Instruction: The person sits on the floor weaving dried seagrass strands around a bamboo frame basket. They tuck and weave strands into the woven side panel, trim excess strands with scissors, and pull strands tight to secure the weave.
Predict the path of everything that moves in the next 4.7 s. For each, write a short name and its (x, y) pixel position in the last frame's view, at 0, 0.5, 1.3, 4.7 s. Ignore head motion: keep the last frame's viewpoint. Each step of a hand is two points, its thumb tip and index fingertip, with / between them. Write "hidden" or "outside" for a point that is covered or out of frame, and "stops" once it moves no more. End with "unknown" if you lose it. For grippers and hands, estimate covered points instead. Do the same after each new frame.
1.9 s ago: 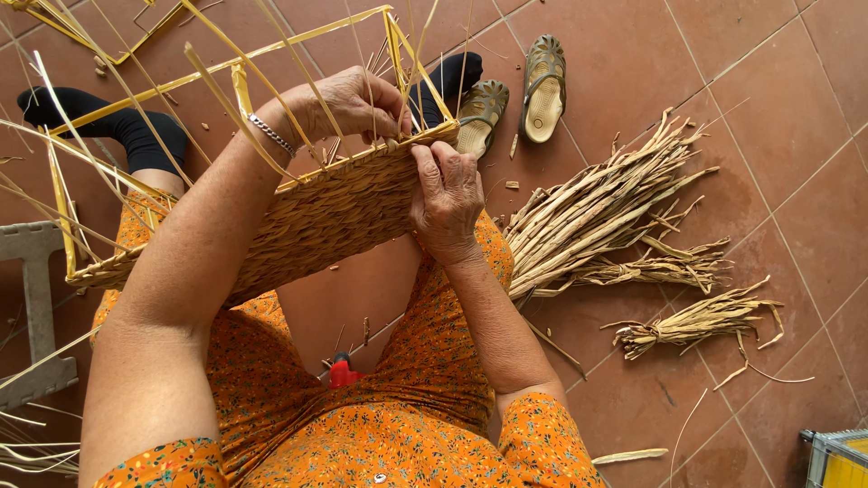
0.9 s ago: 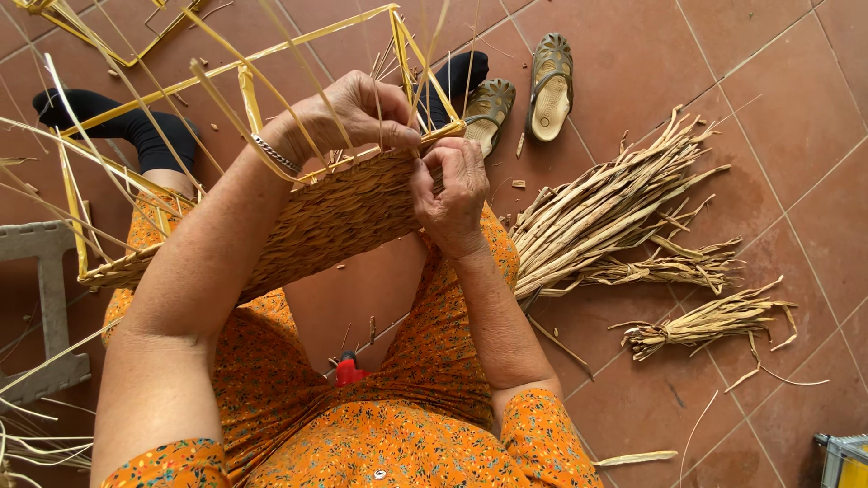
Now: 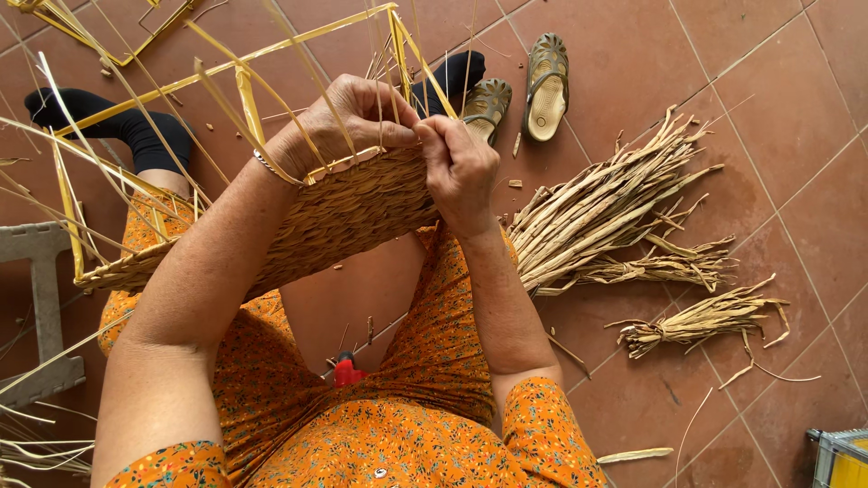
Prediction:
woven basket with frame: (304, 206) (303, 207) (301, 205) (309, 244)
right hand: (423, 128)/(429, 126) (427, 166)/(423, 143) (418, 151)/(433, 143) (559, 303)/(555, 321)

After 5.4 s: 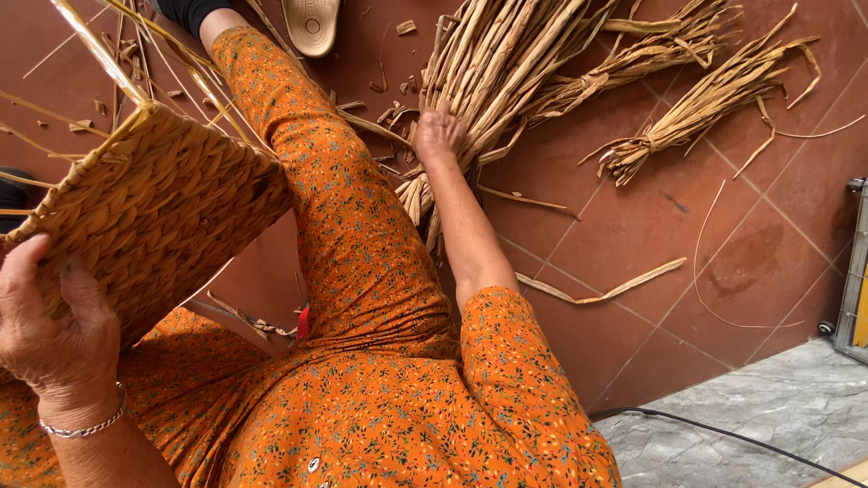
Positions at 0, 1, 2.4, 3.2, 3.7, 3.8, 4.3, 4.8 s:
woven basket with frame: (142, 203) (131, 206) (119, 215) stops
single seagrass strand: hidden hidden (377, 147) (301, 201) (334, 174) (353, 178) (362, 179) (375, 178)
left hand: (67, 278)/(49, 259) (68, 278)/(54, 258) (255, 238)/(235, 202) (227, 320)/(248, 318) (286, 270)/(259, 221) (325, 233)/(307, 195) (341, 212)/(347, 201) (362, 194)/(365, 198)
right hand: (417, 103)/(423, 89) (453, 33)/(464, 37) (401, 128)/(393, 123) (390, 39)/(383, 48) (378, 100)/(372, 94) (372, 135)/(367, 131) (458, 196)/(470, 187) (481, 198)/(495, 170)

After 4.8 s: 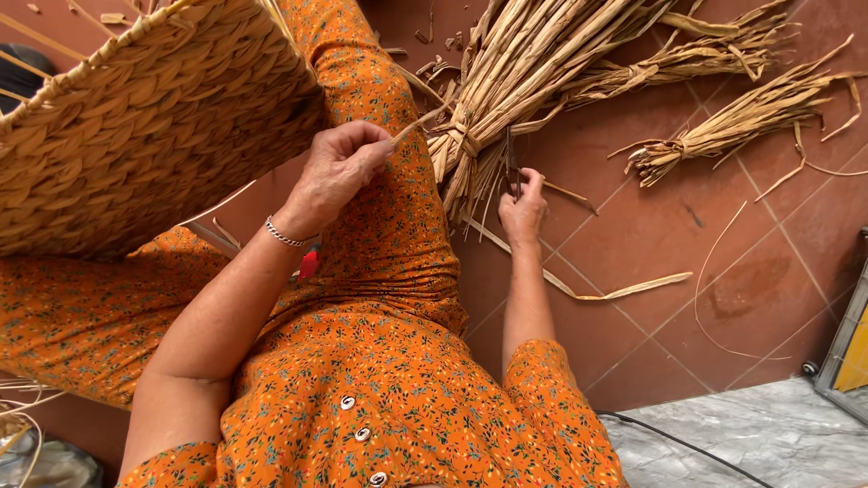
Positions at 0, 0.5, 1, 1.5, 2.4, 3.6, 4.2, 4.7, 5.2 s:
woven basket with frame: (149, 122) (149, 122) (149, 122) (149, 122) (76, 120) (142, 118) stops
single seagrass strand: (407, 130) (423, 150) (419, 154) (447, 76) outside outside outside outside outside
dark metal scissors: (513, 169) (461, 200) (498, 156) (467, 123) stops
left hand: (390, 144)/(393, 150) (413, 154)/(415, 160) (410, 159)/(410, 161) (327, 129)/(320, 119) outside outside outside outside outside
right hand: (505, 177)/(525, 150) (473, 224)/(445, 184) (481, 159)/(487, 142) (447, 108)/(453, 93) (274, 16)/(285, 30) outside/(260, 35) outside/(246, 25) outside/(254, 26) (223, 3)/(243, 27)

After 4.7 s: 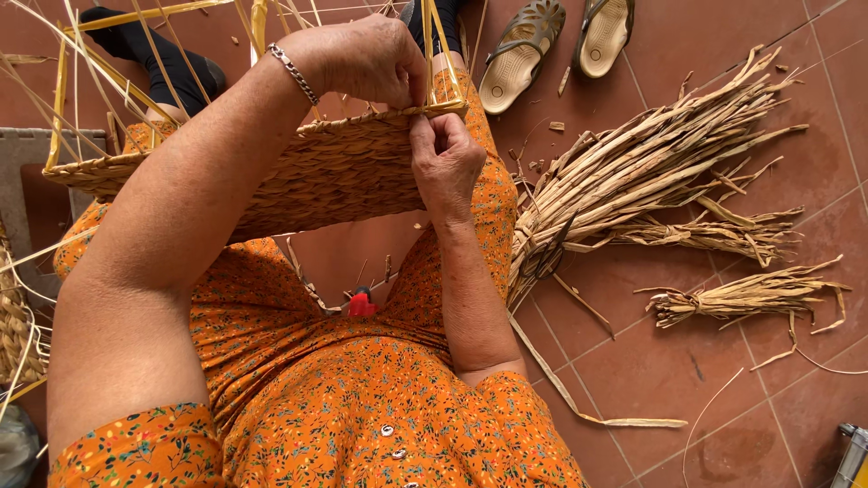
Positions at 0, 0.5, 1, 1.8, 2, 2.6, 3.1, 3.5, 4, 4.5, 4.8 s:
woven basket with frame: (285, 156) (282, 159) (282, 167) (248, 148) (250, 148) (252, 150) (284, 162) stops
single seagrass strand: (418, 113) (418, 113) (422, 112) (598, 228) (532, 221) (426, 159) (402, 67) (435, 64) (390, 62) (364, 56) (358, 63)
left hand: (402, 104)/(417, 102) (403, 92)/(404, 95) (399, 103)/(411, 102) (416, 124)/(416, 116) (424, 118)/(423, 105) (412, 96)/(406, 76) (413, 71)/(408, 90) (418, 86)/(422, 85) (408, 64)/(408, 68) (419, 90)/(411, 79) (424, 97)/(416, 86)
right hand: (420, 117)/(424, 137) (417, 121)/(418, 137) (422, 116)/(419, 133) (556, 225)/(553, 191) (557, 215)/(531, 217) (443, 169)/(440, 203) (428, 123)/(457, 118) (419, 120)/(472, 93) (420, 119)/(468, 95) (420, 119)/(470, 94) (422, 121)/(470, 102)

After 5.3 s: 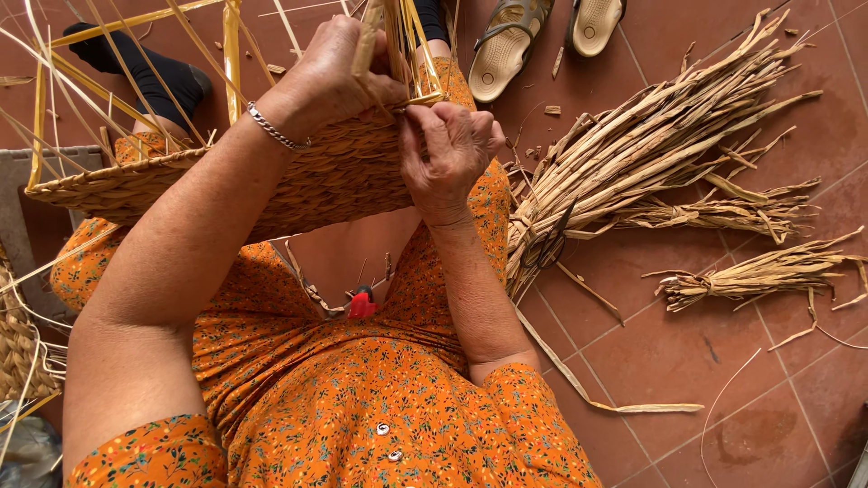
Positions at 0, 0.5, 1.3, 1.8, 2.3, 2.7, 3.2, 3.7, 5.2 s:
woven basket with frame: (278, 165) (276, 164) (232, 152) stops
single seagrass strand: (366, 47) (369, 46) (407, 132) (436, 158) (428, 144) (416, 156) (443, 146) (429, 164) (466, 243)
left hand: (400, 92)/(397, 79) (399, 103)/(394, 75) (393, 86)/(389, 57) (394, 100)/(391, 70) (386, 95)/(371, 16) (388, 101)/(394, 40) (398, 110)/(396, 101) (395, 100)/(396, 94) (402, 104)/(397, 97)
right hand: (405, 117)/(412, 107) (406, 123)/(414, 118) (429, 188)/(435, 184) (488, 234)/(492, 234) (447, 196)/(459, 175) (434, 213)/(435, 214) (475, 204)/(480, 186) (446, 213)/(452, 216) (481, 238)/(467, 244)

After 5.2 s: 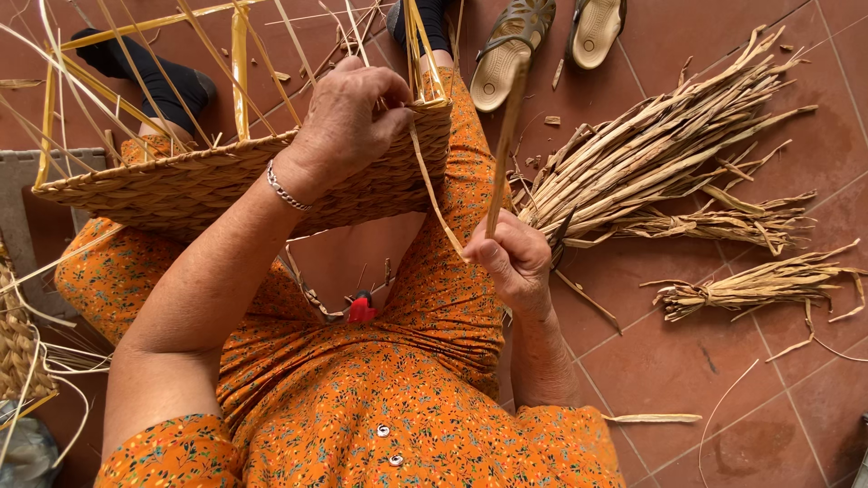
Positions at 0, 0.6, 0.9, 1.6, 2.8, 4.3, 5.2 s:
single seagrass strand: (468, 251) (456, 212) (437, 216) (427, 261) (406, 269) (452, 226) (402, 172)
left hand: (406, 113)/(401, 106) (369, 77)/(370, 78) (376, 84)/(376, 84) (393, 83)/(392, 79) (388, 102)/(388, 89) (396, 124)/(401, 109) (400, 104)/(399, 95)
right hand: (483, 246)/(469, 252) (477, 242)/(461, 242) (422, 264)/(416, 239) (415, 150)/(417, 137) (395, 160)/(394, 153) (500, 197)/(478, 203) (415, 130)/(422, 119)

